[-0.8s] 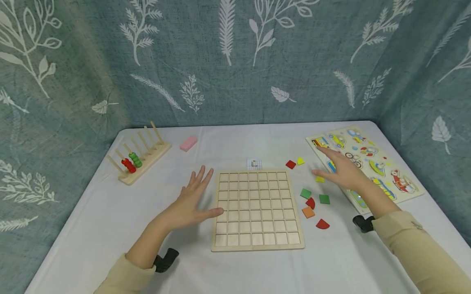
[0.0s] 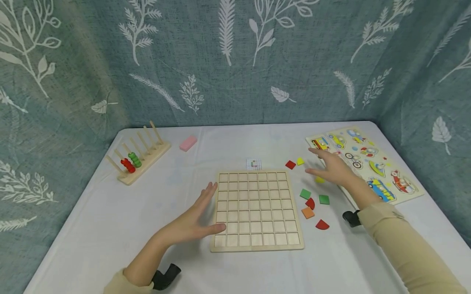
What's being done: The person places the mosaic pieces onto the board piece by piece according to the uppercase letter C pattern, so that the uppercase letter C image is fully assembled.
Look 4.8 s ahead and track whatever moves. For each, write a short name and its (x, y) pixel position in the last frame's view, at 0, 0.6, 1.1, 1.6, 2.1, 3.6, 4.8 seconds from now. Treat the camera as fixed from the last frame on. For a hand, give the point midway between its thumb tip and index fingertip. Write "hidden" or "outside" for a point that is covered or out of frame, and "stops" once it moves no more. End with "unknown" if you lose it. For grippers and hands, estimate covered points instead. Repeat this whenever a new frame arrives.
yellow quarter-circle mosaic piece: (300, 162) (300, 162) (300, 162) (300, 162) (300, 161) (302, 163) (289, 166)
left hand: (213, 201) (215, 212) (217, 220) stops
right hand: (296, 160) (291, 160) (289, 161) (289, 160) (289, 160) (292, 163) (279, 168)

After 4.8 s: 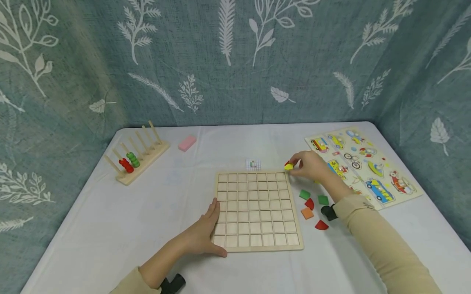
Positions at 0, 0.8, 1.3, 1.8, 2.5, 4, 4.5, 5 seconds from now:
yellow quarter-circle mosaic piece: (288, 167) (272, 168) (262, 173) (255, 175) (248, 176) (243, 184) stops
right hand: (278, 168) (265, 169) (254, 173) (247, 174) (240, 176) (235, 185) stops

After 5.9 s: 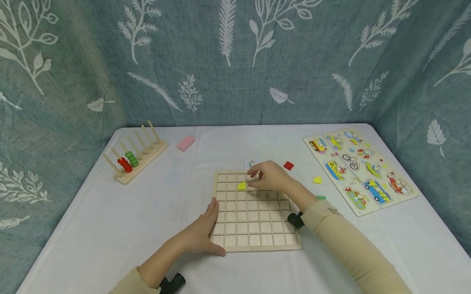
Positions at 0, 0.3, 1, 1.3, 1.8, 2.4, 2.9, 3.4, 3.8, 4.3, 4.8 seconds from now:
right hand: (238, 179) (245, 174) (262, 170) (270, 168) (277, 166) (280, 165) stops

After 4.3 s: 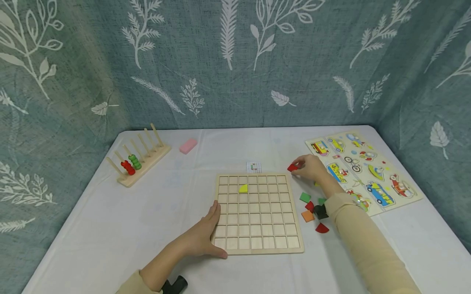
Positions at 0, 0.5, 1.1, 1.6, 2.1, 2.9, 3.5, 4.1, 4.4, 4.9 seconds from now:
red square mosaic piece: (293, 167) (293, 168) (294, 170) (289, 171) (283, 174) (274, 178) (263, 181) (256, 184) (253, 187) (253, 188)
right hand: (281, 168) (283, 168) (284, 170) (279, 171) (273, 174) (263, 178) (254, 181) (247, 184) (245, 186) (244, 187)

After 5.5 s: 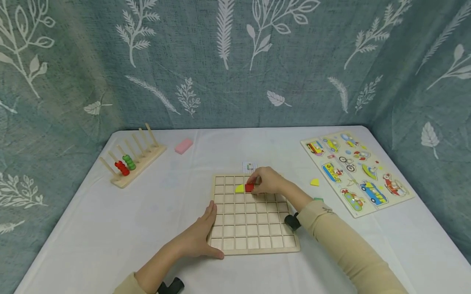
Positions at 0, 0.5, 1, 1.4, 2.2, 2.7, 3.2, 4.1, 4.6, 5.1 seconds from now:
right hand: (240, 187) (245, 186) (252, 182) (266, 181) (294, 179) (302, 181) stops

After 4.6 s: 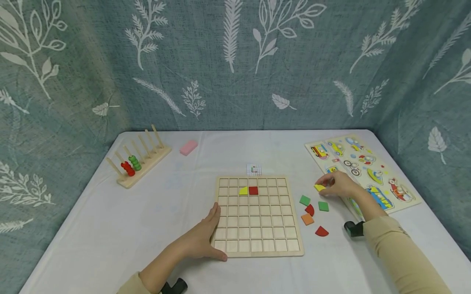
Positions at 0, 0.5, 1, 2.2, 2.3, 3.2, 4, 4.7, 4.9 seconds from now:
yellow quarter-circle mosaic piece: (319, 188) (320, 186) (315, 185) (290, 186) (289, 187) (269, 188) (262, 189) stops
right hand: (306, 188) (307, 187) (302, 186) (277, 187) (275, 188) (258, 189) (252, 190) stops

